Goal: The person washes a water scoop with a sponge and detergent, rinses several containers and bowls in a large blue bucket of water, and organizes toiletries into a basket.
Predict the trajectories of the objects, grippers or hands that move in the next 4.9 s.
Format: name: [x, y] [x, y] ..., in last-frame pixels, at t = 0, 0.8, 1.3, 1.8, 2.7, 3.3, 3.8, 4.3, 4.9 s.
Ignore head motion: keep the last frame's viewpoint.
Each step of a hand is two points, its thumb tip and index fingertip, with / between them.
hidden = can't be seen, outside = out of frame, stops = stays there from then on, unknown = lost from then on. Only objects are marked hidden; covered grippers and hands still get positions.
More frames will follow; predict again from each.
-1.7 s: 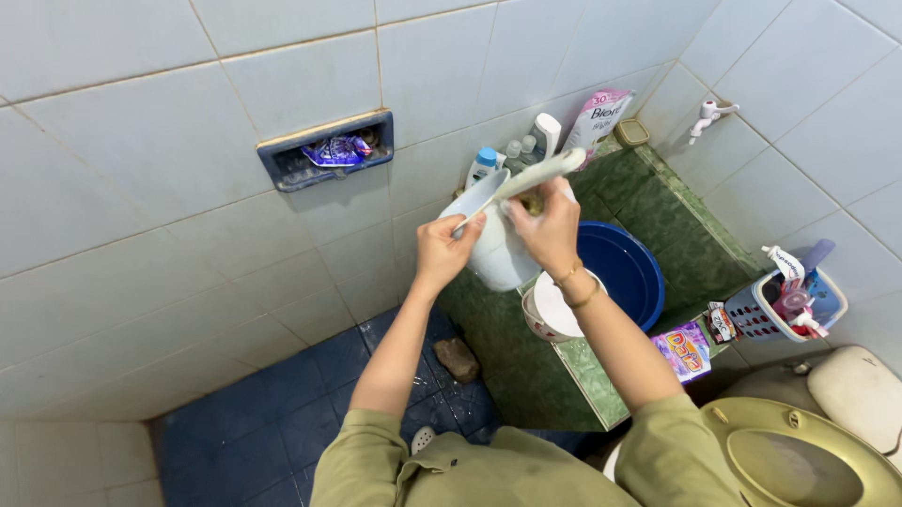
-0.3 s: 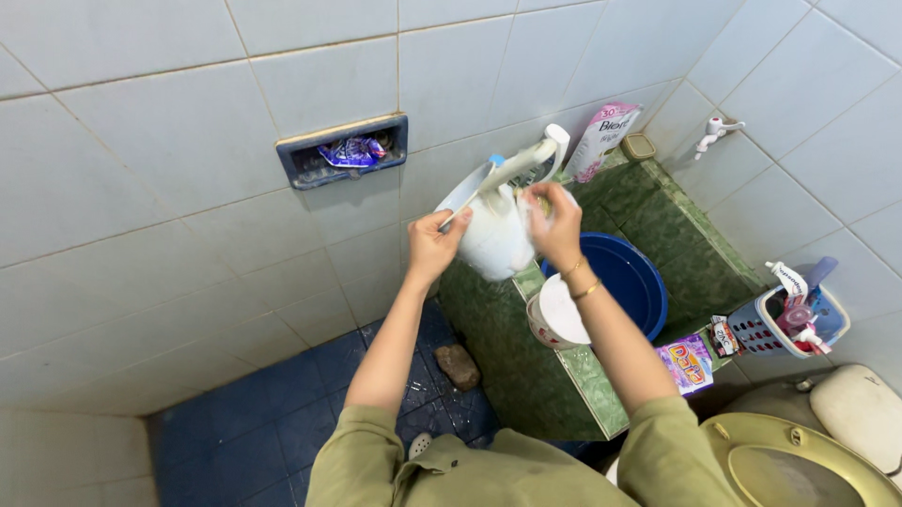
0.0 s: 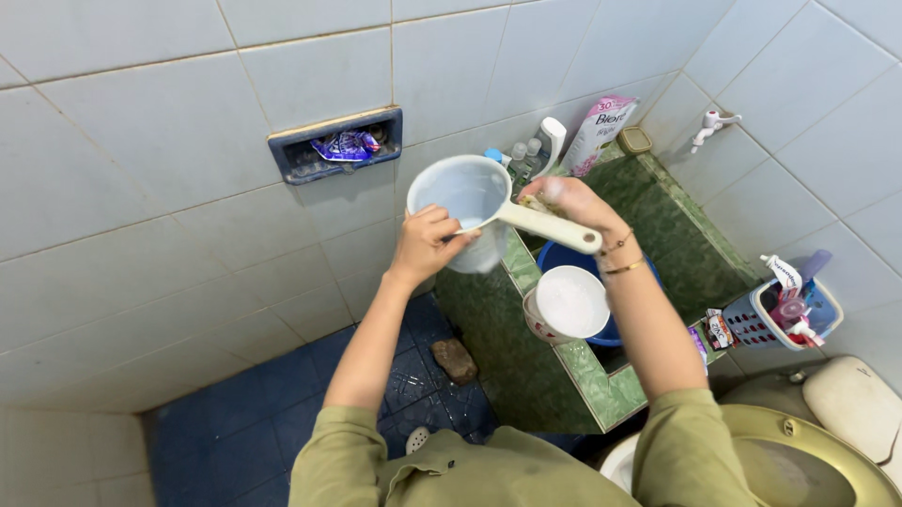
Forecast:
pale blue water scoop: [462, 207] [476, 184] [479, 180] [461, 163] [518, 166] [503, 190] [509, 197] [520, 206] [525, 221]
yellow-green sponge: [533, 201] [554, 212] [524, 227] [550, 241] [485, 213] [469, 234] [483, 227] [488, 224] [497, 245]
left hand: [473, 235]/[451, 238] [466, 225]/[468, 206] [468, 223]/[420, 176] [460, 198]/[470, 195] [501, 249]/[501, 236] [481, 253]/[491, 261] [465, 254]/[489, 279] [473, 254]/[485, 289] [479, 265]/[480, 293]
right hand: [546, 187]/[527, 197] [533, 232]/[542, 205] [531, 217]/[542, 205] [557, 237]/[567, 226] [503, 186]/[497, 185] [471, 238]/[473, 224] [477, 226]/[482, 218] [484, 226]/[488, 216] [495, 249]/[493, 232]

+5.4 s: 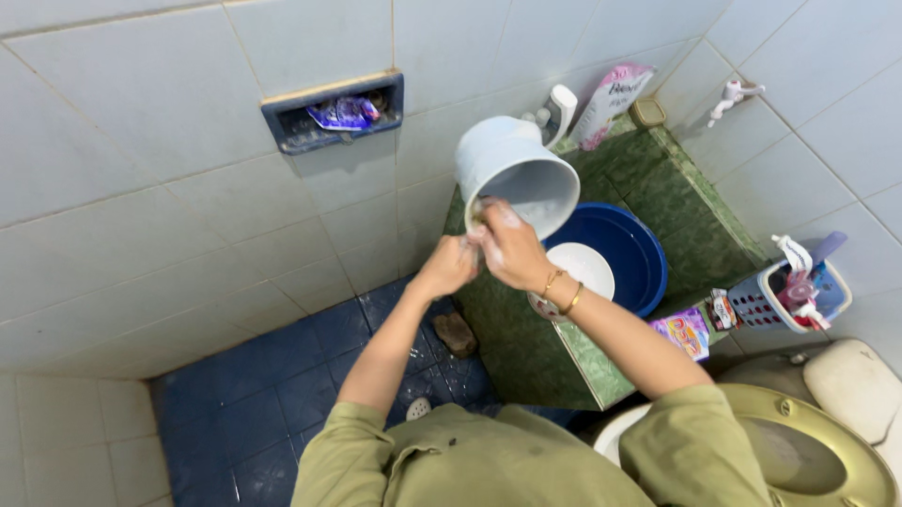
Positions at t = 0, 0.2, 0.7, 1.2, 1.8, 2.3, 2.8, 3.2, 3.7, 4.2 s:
pale blue water scoop: [517, 179] [505, 193] [506, 208] [518, 243] [519, 215] [511, 153] [541, 160] [528, 145] [526, 156] [527, 153]
yellow-green sponge: [481, 211] hidden hidden hidden [607, 181] [565, 184] [517, 205] [483, 219] [498, 236] hidden
left hand: [476, 239]/[480, 259] [473, 241]/[474, 270] [471, 244]/[468, 276] [452, 254]/[441, 238] [502, 255]/[494, 250] [523, 240]/[515, 221] [532, 256]/[533, 253] [528, 256]/[526, 228] [526, 245]/[536, 237] [496, 222]/[518, 252]
right hand: [484, 226]/[486, 212] [516, 234]/[512, 217] [512, 256]/[505, 229] [511, 297]/[510, 287] [584, 182]/[578, 175] [540, 172]/[541, 162] [562, 136]/[567, 125] [485, 211]/[492, 168] [486, 218]/[497, 194] [572, 184]/[573, 156]

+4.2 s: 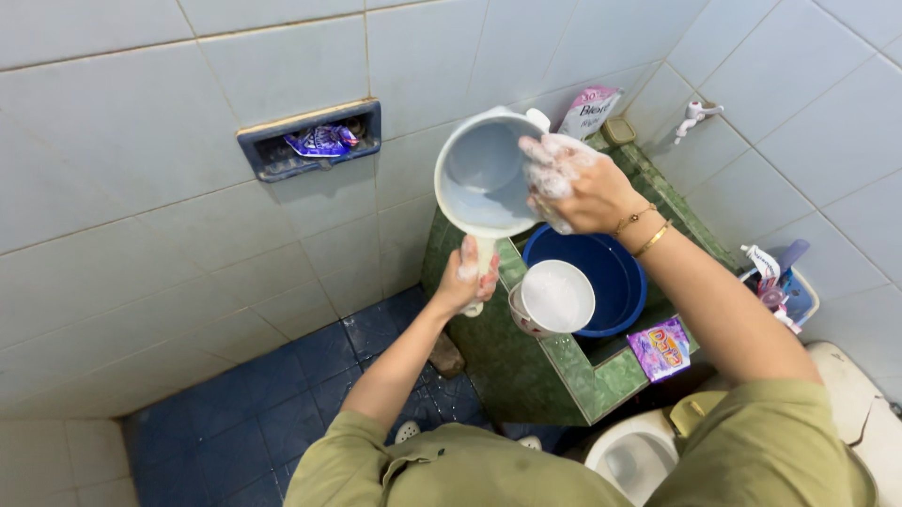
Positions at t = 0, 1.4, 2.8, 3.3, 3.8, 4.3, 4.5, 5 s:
pale blue water scoop: [493, 173] [523, 186] [526, 195] [518, 196] [520, 201] [525, 206] [531, 210] [532, 210]
yellow-green sponge: hidden [495, 182] [500, 182] [495, 178] [489, 198] [492, 213] [501, 222] [496, 209]
left hand: [468, 241]/[492, 269] [485, 248]/[503, 282] [484, 249]/[499, 285] [480, 249]/[495, 287] [481, 253]/[492, 293] [482, 261]/[488, 294] stops
right hand: [534, 201]/[533, 175] [491, 165]/[492, 157] [491, 168]/[494, 151] [496, 160]/[501, 155] [476, 183]/[487, 162] [490, 228]/[494, 208] [510, 235]/[513, 222] [486, 229]/[488, 202]

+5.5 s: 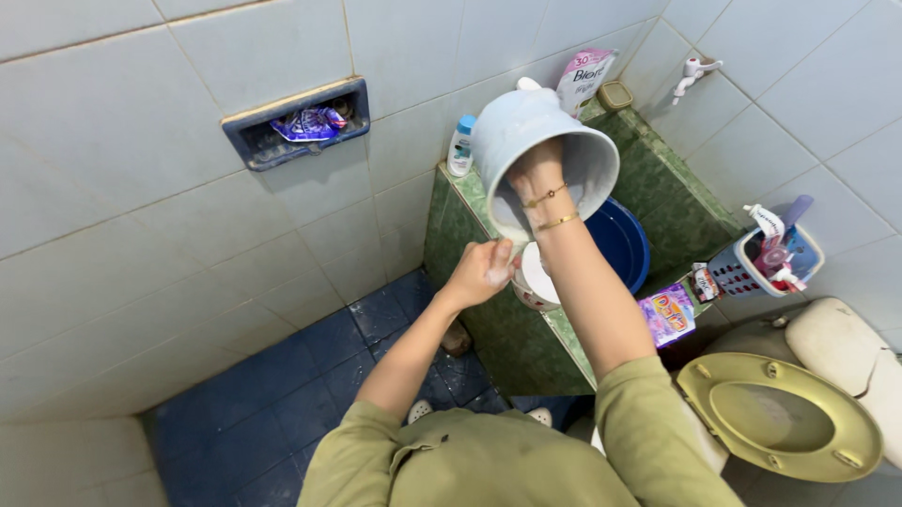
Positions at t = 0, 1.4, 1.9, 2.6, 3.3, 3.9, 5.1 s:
pale blue water scoop: [544, 159] [512, 163] [524, 178] [521, 195] [508, 189] [502, 186] [550, 213]
yellow-green sponge: hidden [477, 182] hidden hidden [499, 169] [537, 148] hidden
left hand: [513, 251]/[514, 268] [492, 240]/[491, 245] [501, 250]/[498, 252] [501, 263]/[498, 261] [488, 256]/[490, 262] [452, 232]/[471, 260] [484, 265]/[477, 268]
right hand: [498, 123]/[500, 113] [486, 185]/[482, 180] [477, 166]/[478, 158] [482, 190]/[485, 180] [518, 162]/[497, 156] [533, 146]/[536, 120] [520, 250]/[505, 223]

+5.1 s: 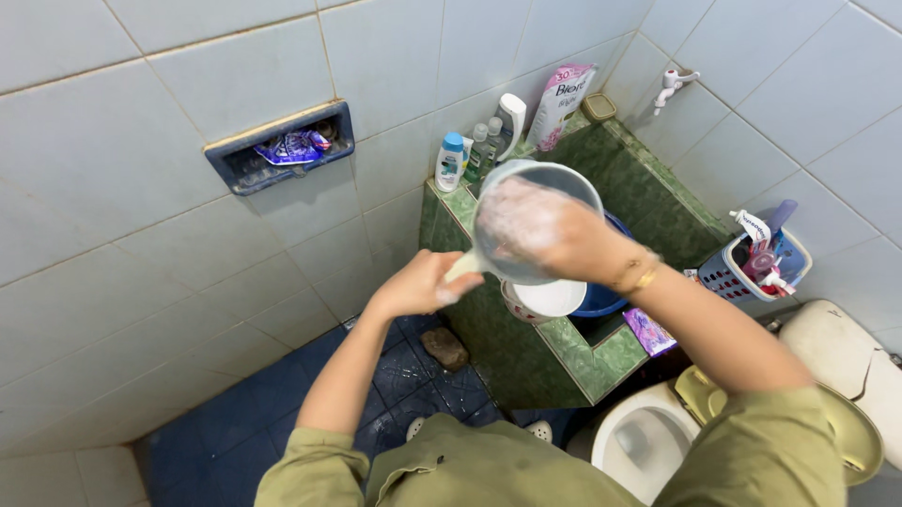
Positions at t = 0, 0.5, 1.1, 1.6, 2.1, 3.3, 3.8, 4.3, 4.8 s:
pale blue water scoop: [537, 220] [538, 205] [484, 170] [465, 164] [494, 197] [493, 198] [502, 209] [474, 228] [472, 233]
yellow-green sponge: hidden hidden [522, 197] [508, 246] [593, 358] stops
small white pail: [544, 290] [544, 290] [544, 290] [544, 290] [534, 305] [586, 401] stops
left hand: [474, 272]/[467, 276] [503, 275]/[487, 273] [496, 247]/[494, 255] [450, 225]/[474, 259] [493, 251]/[487, 272] [485, 251]/[475, 240] [515, 241]/[514, 242] [487, 241]/[490, 243] [491, 248]/[487, 250]
right hand: [506, 257]/[491, 231] [501, 147]/[507, 141] [541, 185]/[535, 192] [520, 229]/[519, 233] [523, 343]/[525, 340] [571, 235]/[570, 240] [561, 263]/[550, 268] [535, 229]/[524, 232] [522, 230]/[504, 241]

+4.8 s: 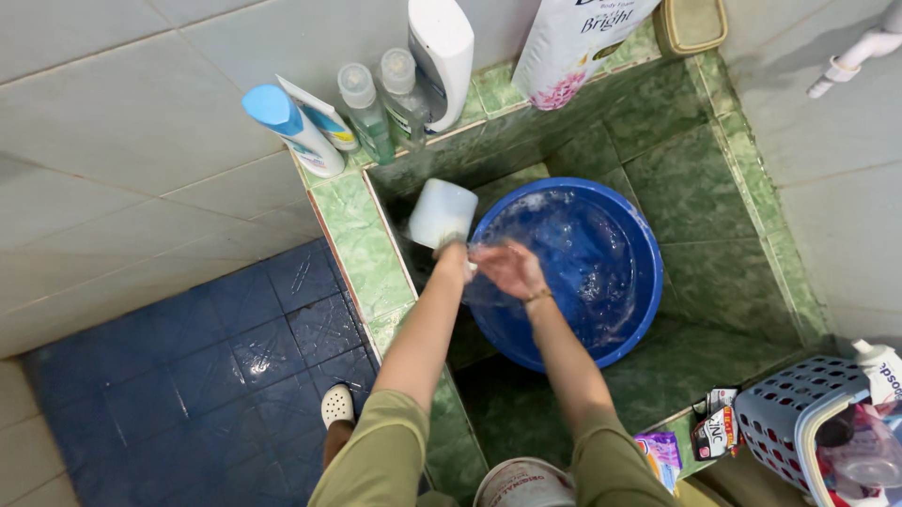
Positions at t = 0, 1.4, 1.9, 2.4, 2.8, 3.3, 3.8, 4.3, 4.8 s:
pale blue water scoop: [443, 214] [481, 237] [497, 247] [516, 185] [593, 229] [582, 303] [550, 284] [587, 284] [549, 382]
small white pail: [526, 487] [526, 487] [526, 487] [526, 487] [526, 487] outside outside [462, 362] [391, 293]
left hand: [464, 243]/[459, 243] [422, 242]/[439, 213] [383, 278]/[400, 269] [484, 291]/[499, 301] [529, 312]/[532, 318] outside outside/[533, 504] [402, 362]/[412, 343] [336, 294]/[340, 269]
right hand: [508, 236]/[477, 249] [564, 244]/[543, 238] [524, 184]/[523, 181] [508, 280]/[583, 238] [527, 298]/[586, 258] [566, 348]/[572, 347] [540, 321]/[558, 339] [533, 353]/[547, 388] [484, 438]/[490, 469]

